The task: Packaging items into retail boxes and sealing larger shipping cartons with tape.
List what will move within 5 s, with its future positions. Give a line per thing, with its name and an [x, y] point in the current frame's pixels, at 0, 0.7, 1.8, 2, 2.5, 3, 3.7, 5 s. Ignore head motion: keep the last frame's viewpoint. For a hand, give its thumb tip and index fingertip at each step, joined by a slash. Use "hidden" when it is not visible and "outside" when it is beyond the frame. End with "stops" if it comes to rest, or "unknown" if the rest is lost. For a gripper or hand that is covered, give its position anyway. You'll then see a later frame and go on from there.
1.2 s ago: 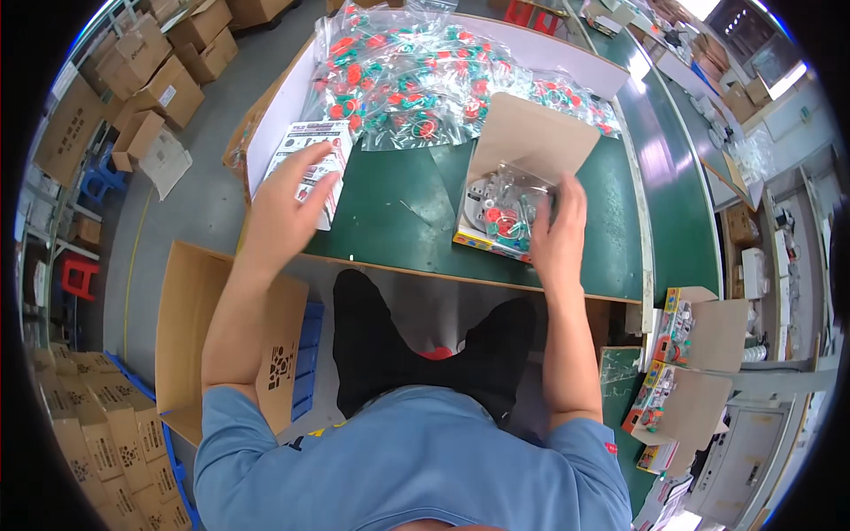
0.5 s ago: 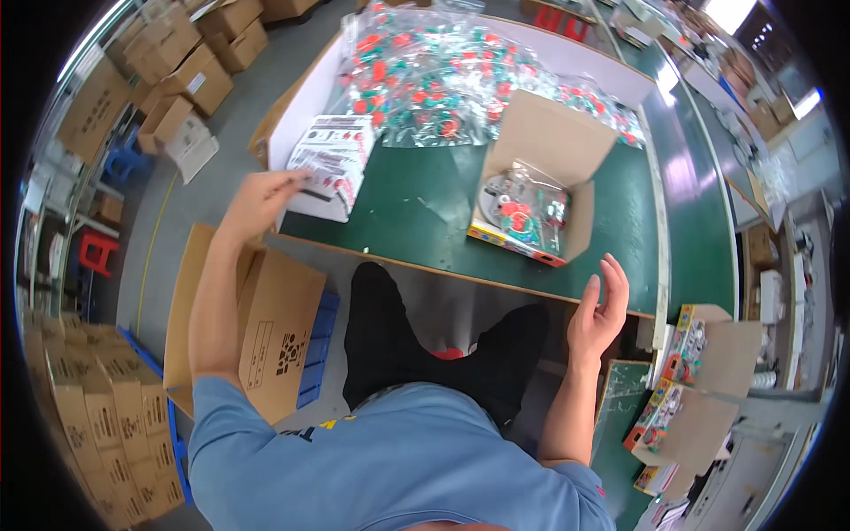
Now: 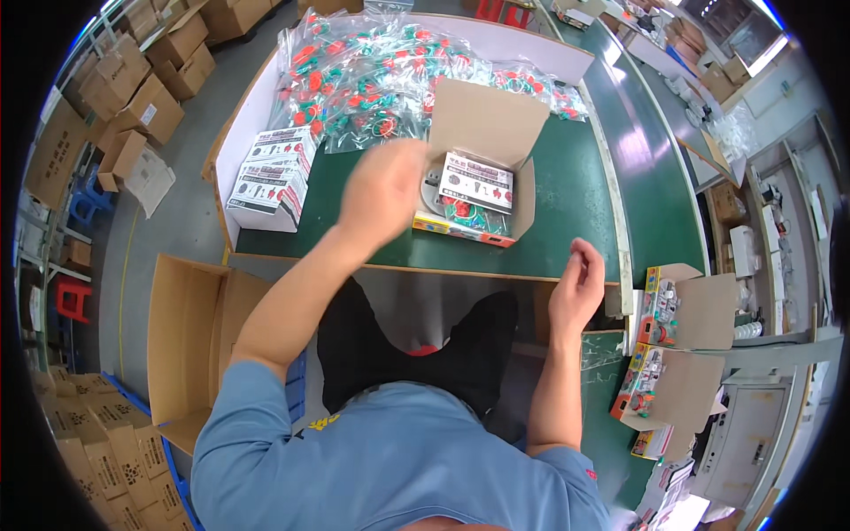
colorful retail toy box: [473, 195] [467, 201] [469, 211] [469, 211] [475, 214] [468, 224] [346, 274] [220, 297]
left hand: [423, 167]/[422, 142] [439, 166]/[449, 154] [443, 241]/[459, 224] [438, 238]/[455, 227] [434, 252]/[457, 233] [466, 181]/[464, 178] [320, 326]/[311, 303] [206, 294]/[207, 294]
right hand: [572, 255]/[576, 239] [511, 192]/[509, 171] [486, 253]/[477, 226] [484, 250]/[475, 223] [480, 257]/[479, 226] [496, 186]/[496, 187] [392, 265]/[394, 243] [357, 241]/[359, 241]

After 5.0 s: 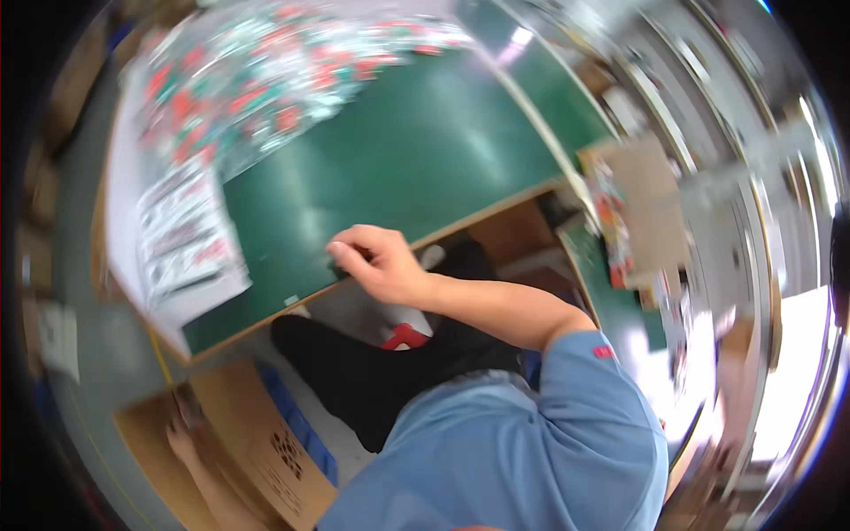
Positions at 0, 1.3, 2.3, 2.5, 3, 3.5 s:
colorful retail toy box: [628, 212] [472, 134] [471, 142] stops
clear bag of red and green parts: hidden [285, 95] [496, 127] [482, 133] [462, 149] [480, 148]
left hand: [176, 412]/[176, 411] [321, 110]/[317, 113] [451, 109]/[455, 106] [360, 172]/[361, 170] [361, 206]/[358, 205] [207, 270]/[181, 232]
right hand: [338, 253]/[337, 251] [461, 196]/[451, 186] [525, 131]/[506, 127] [513, 132]/[493, 129] [472, 162]/[469, 132] [483, 163]/[492, 124]

